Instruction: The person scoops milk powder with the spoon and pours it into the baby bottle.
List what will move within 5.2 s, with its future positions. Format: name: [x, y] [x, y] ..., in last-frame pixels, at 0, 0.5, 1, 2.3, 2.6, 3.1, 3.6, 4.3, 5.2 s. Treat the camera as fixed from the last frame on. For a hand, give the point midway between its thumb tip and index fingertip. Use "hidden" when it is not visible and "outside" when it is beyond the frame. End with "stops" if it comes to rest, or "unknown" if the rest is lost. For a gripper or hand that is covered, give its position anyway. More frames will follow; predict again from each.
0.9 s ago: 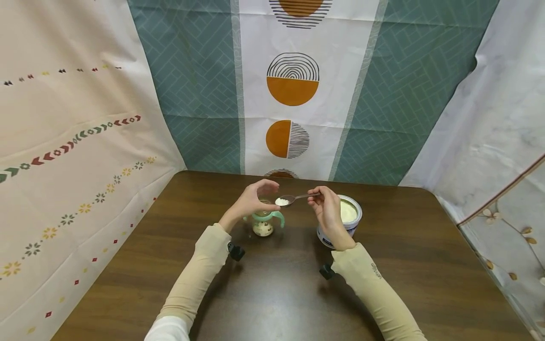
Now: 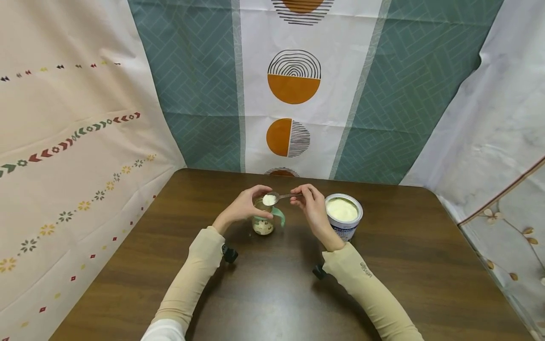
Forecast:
metal spoon: [282, 197] [274, 201] [275, 202] [290, 190] [297, 187] [310, 188] [318, 191] [328, 192] [339, 196]
left hand: [270, 204] [271, 206] [271, 207] [275, 197] [277, 192] [283, 192] [286, 193] [289, 195] [295, 195]
right hand: [296, 189] [279, 200] [281, 201] [307, 187] [316, 184] [330, 184] [339, 184] [350, 184] [361, 184]

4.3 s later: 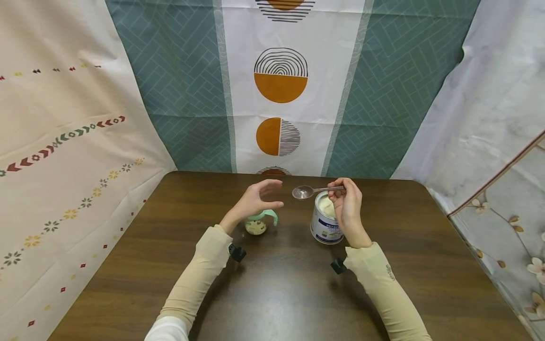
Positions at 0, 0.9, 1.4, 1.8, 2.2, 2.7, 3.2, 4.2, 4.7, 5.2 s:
metal spoon: [318, 190] [328, 195] [332, 197] [336, 195] [338, 195] [340, 197] [337, 203] [331, 207] [338, 205] [348, 200]
left hand: [279, 194] [285, 195] [288, 197] [292, 199] [297, 202] [304, 207] [312, 210] [325, 207] stops
right hand: [339, 181] [350, 182] [353, 182] [358, 181] [360, 181] [355, 184] [339, 197] [340, 192] [355, 189] [369, 186]

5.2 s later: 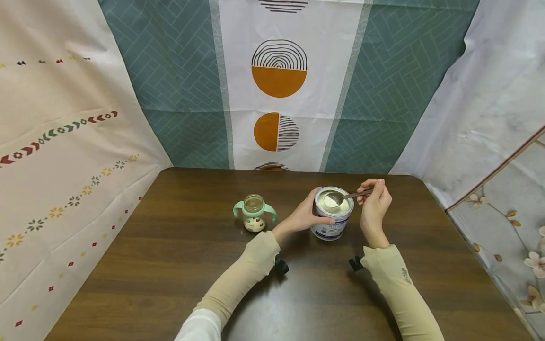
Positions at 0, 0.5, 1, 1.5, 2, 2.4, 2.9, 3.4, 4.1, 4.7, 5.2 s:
metal spoon: [348, 196] [354, 192] [354, 192] [351, 194] [350, 196] [350, 194] [348, 193] [346, 192] [342, 190] [335, 188] [329, 187]
left hand: [326, 203] [326, 204] [326, 203] [326, 204] [326, 204] [323, 203] [320, 204] [315, 204] [309, 202] [304, 200] [300, 198]
right hand: [370, 182] [375, 179] [374, 177] [369, 183] [367, 184] [371, 183] [369, 182] [366, 180] [362, 177] [355, 175] [349, 174]

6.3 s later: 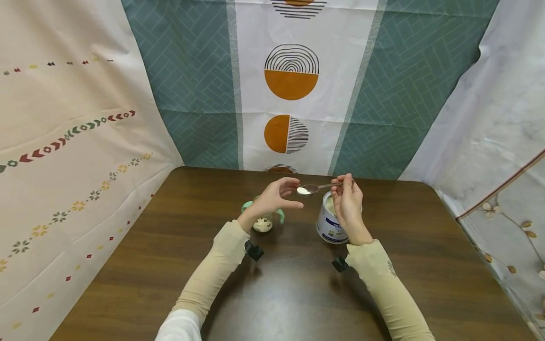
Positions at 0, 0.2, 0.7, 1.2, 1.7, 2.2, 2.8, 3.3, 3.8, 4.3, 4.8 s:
metal spoon: [321, 187] [319, 186] [312, 185] [307, 185] [300, 185] [294, 188] [284, 191] [278, 193] [273, 197] [273, 200] [274, 202]
left hand: [297, 194] [297, 192] [290, 190] [284, 190] [278, 190] [274, 194] [269, 196] [269, 200] [269, 203] stops
right hand: [342, 176] [339, 176] [332, 175] [327, 175] [319, 177] [312, 180] [301, 183] [290, 185] [279, 193] [275, 204] [279, 206]

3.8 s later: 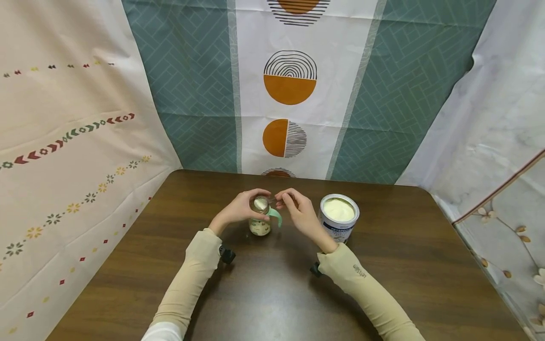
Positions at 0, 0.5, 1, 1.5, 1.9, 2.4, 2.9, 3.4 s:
metal spoon: [272, 201] [271, 204] [272, 206] [282, 198] [290, 194] [305, 189] [326, 186] [342, 189]
right hand: [277, 197] [273, 208] [277, 210] [293, 195] [309, 188] [326, 184] [348, 181] [364, 182]

